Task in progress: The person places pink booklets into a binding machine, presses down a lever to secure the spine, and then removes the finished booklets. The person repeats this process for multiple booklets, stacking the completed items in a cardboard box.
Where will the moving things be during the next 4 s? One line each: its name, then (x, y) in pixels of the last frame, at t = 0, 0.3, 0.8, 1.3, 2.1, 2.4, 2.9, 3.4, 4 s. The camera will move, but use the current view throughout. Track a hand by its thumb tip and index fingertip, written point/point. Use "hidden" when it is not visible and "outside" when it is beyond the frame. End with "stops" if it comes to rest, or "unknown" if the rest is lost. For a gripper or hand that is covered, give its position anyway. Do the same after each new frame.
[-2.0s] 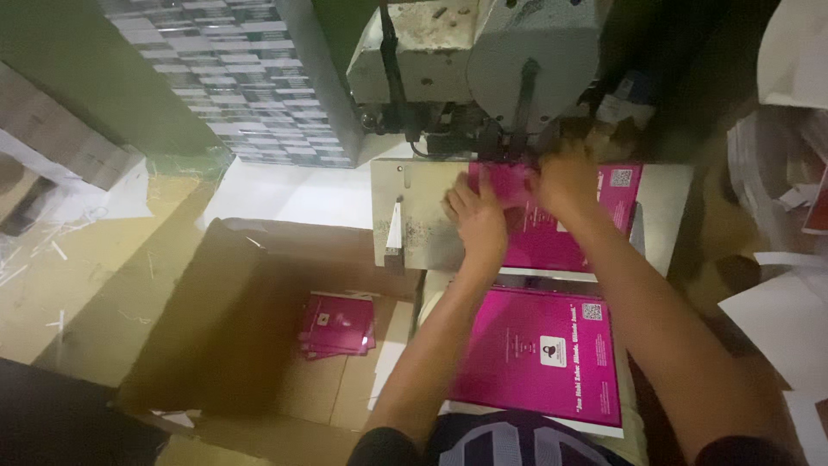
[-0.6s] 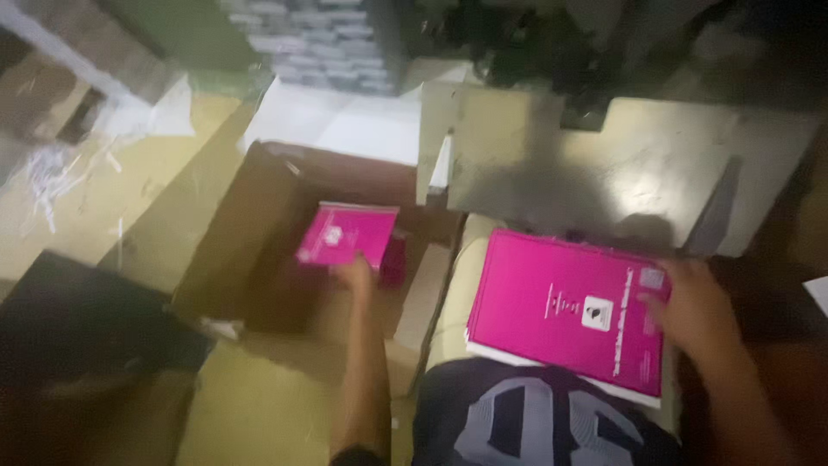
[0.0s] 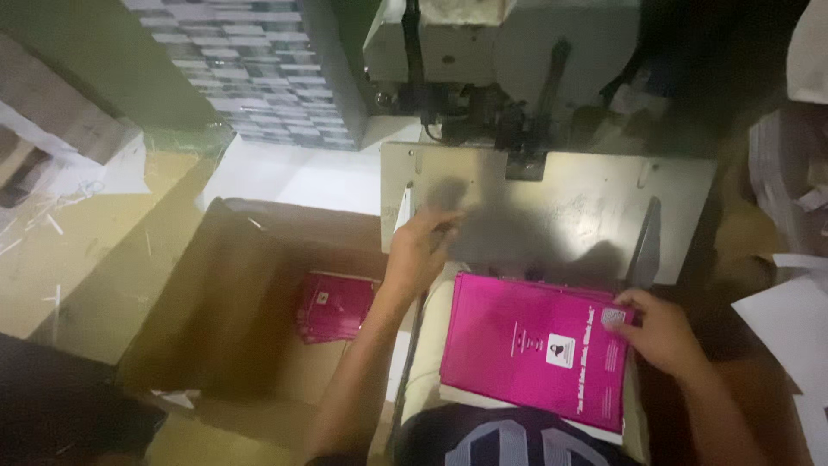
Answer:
pink booklet: (537, 347) (537, 347) (537, 347) (537, 347) (562, 309) (640, 253) (613, 259) (762, 127) (613, 209)
left hand: (453, 240)/(462, 222) (481, 299)/(485, 287) (371, 44)/(378, 88) (387, 78)/(379, 86) (429, 221)/(442, 182) (565, 324)/(595, 273) (600, 314)/(609, 289) (576, 228)/(569, 207) (573, 197)/(535, 174)
right hand: (609, 331)/(615, 316) (606, 329)/(611, 326) (593, 339)/(593, 321) (599, 346)/(596, 327) (640, 282)/(640, 278) (586, 313)/(566, 312) (617, 388)/(573, 358) outside (710, 172)/(723, 183)

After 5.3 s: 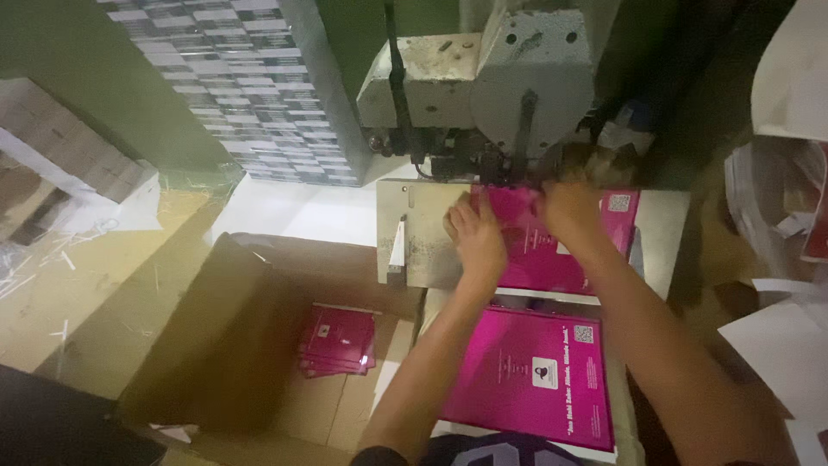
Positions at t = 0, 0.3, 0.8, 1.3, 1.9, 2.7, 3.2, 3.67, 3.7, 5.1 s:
pink booklet: (554, 239) (555, 242) (513, 261) (283, 295) (326, 346) stops
pink booklet: (525, 373) (525, 373) (525, 373) (525, 373) (510, 369) (507, 330) (519, 339) (619, 201) (650, 190) (474, 239)
left hand: (503, 227)/(480, 198) (501, 224)/(482, 195) (447, 251)/(452, 245) (299, 329)/(289, 346) (470, 335)/(475, 309) (565, 332)/(575, 316) (558, 364)/(549, 303) (553, 272)/(504, 239) (556, 268)/(519, 239) (453, 218)/(409, 187)
right hand: (538, 197)/(546, 198) (542, 202)/(550, 209) (521, 303)/(491, 288) (582, 360)/(590, 320) (599, 348)/(600, 327) (554, 410)/(510, 391) (555, 425)/(523, 397) (761, 306)/(813, 318) (795, 304)/outside (542, 200)/(551, 194)

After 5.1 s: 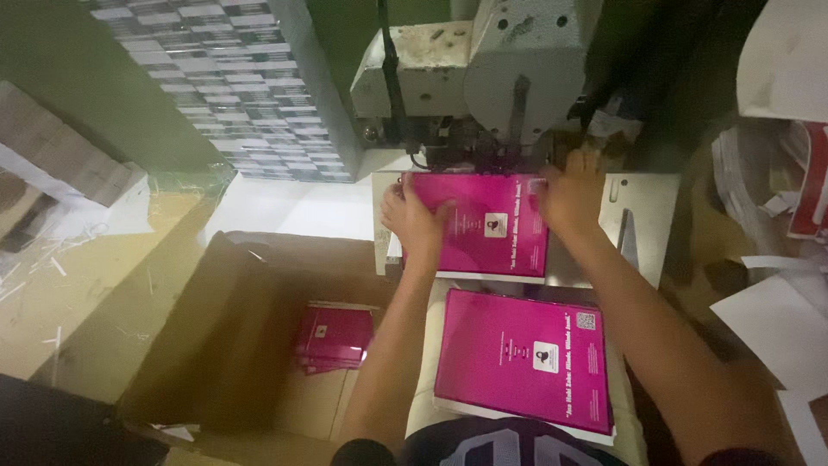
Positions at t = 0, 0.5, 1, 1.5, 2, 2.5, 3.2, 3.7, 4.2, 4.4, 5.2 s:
pink booklet: (476, 225) (549, 224) (550, 227) (309, 215) (325, 318) (340, 335) stops
pink booklet: (523, 359) (523, 359) (523, 359) (523, 359) (523, 359) (518, 356) (620, 282) (586, 284) (585, 279) (579, 281) (708, 149)
left hand: (452, 209)/(407, 179) (493, 203)/(472, 182) (503, 216)/(474, 188) (326, 287)/(296, 297) (326, 336)/(319, 338) (479, 324)/(476, 296) (557, 365)/(571, 308) (573, 348)/(563, 290) (564, 308)/(582, 311) (562, 304)/(582, 322) (577, 242)/(560, 222)
right hand: (540, 187)/(548, 181) (533, 184)/(540, 185) (531, 204)/(545, 196) (563, 321)/(559, 300) (587, 346)/(595, 318) (577, 344)/(585, 312) (584, 373)/(555, 359) (577, 402)/(544, 380) (579, 390)/(538, 375) (567, 394)/(535, 377) outside

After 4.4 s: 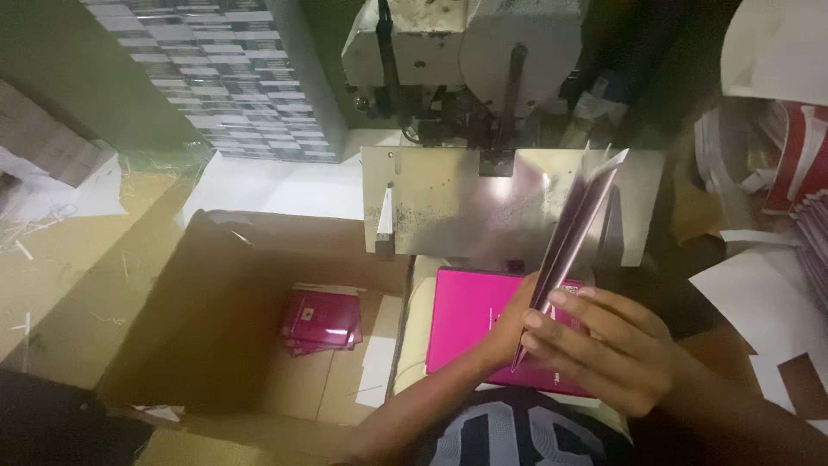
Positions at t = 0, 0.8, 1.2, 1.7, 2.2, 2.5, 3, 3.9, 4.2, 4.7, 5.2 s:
pink booklet: (572, 249) (694, 124) (615, 210) (466, 202) (465, 202) (489, 202) (537, 203) (238, 244) (318, 297) (332, 313) (332, 313)
pink booklet: (492, 325) (492, 325) (492, 325) (492, 325) (492, 325) (492, 325) (492, 325) (492, 325) (492, 325) (540, 272) (540, 213)
left hand: (549, 279)/(568, 296) (565, 217)/(549, 198) (545, 189)/(538, 167) (448, 188)/(404, 161) (440, 191)/(402, 155) (448, 190)/(422, 160) (480, 188)/(470, 163) (267, 293)/(253, 294) (326, 299)/(300, 314) (462, 306)/(464, 280) (539, 296)/(557, 286)
right hand: (558, 359)/(527, 343) outside/(808, 227) (714, 167)/(728, 172) (530, 164)/(538, 161) (522, 162)/(534, 156) (522, 160)/(537, 160) (531, 172)/(535, 182) (571, 320)/(572, 294) (573, 329)/(580, 293) (582, 283)/(580, 270) (549, 356)/(504, 337)

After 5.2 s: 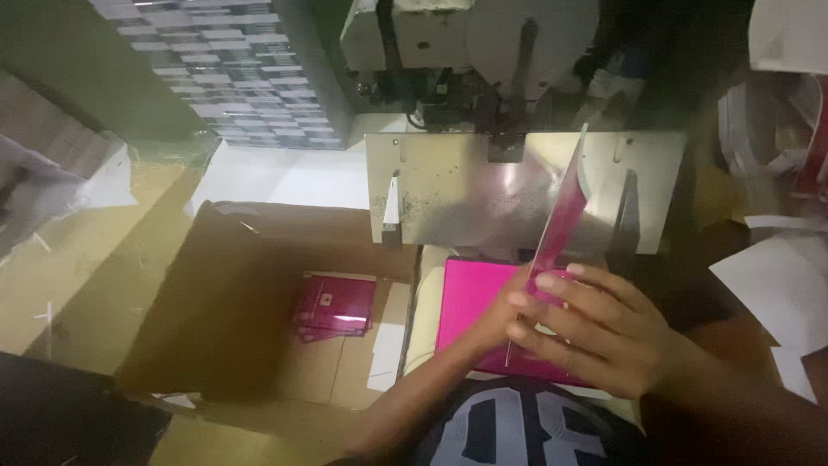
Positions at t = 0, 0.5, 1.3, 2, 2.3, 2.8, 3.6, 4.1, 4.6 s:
pink booklet: (552, 233) (578, 239) (597, 269) (700, 119) (649, 206) (503, 189) (473, 190) (548, 192) (536, 184)
left hand: (550, 285)/(569, 274) (542, 285)/(555, 262) (534, 291)/(532, 259) (551, 215)/(539, 198) (574, 162)/(561, 144) (484, 171)/(431, 158) (455, 182)/(409, 148) (488, 184)/(480, 152) (478, 184)/(481, 170)
right hand: (561, 354)/(513, 334) (552, 366)/(528, 347) (557, 370)/(535, 356) (788, 229)/outside (765, 154)/(783, 161) (582, 139)/(578, 148) (536, 145)/(547, 145) (527, 155)/(538, 156) (525, 191)/(519, 183)

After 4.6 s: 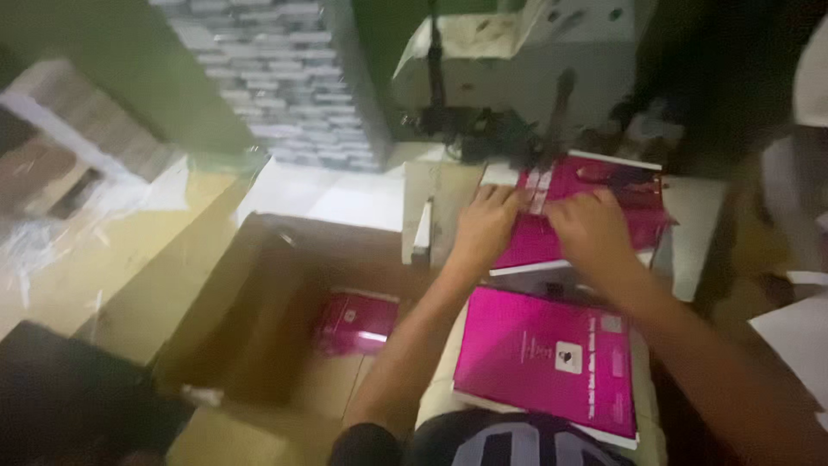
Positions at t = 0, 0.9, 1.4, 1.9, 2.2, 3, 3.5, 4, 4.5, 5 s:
pink booklet: (572, 217) (369, 305) (371, 312) stops
pink booklet: (546, 357) (546, 357) (546, 357) (546, 357) (544, 350) (609, 277) (628, 286) (733, 208) (595, 224) (509, 216)
left hand: (513, 212)/(517, 199) (383, 297)/(367, 295) (506, 317)/(504, 293) (488, 311)/(494, 298) (498, 305)/(505, 288) (596, 324)/(616, 321) (598, 344)/(576, 292) (609, 209)/(604, 202) (553, 205)/(526, 181) (483, 204)/(449, 168)
right hand: (560, 223)/(555, 215) (611, 352)/(626, 321) (613, 350)/(623, 326) (606, 339)/(615, 319) (613, 338)/(622, 310) (608, 385)/(579, 371) (592, 399)/(603, 388) outside (685, 178)/(691, 182) (577, 182)/(584, 183)

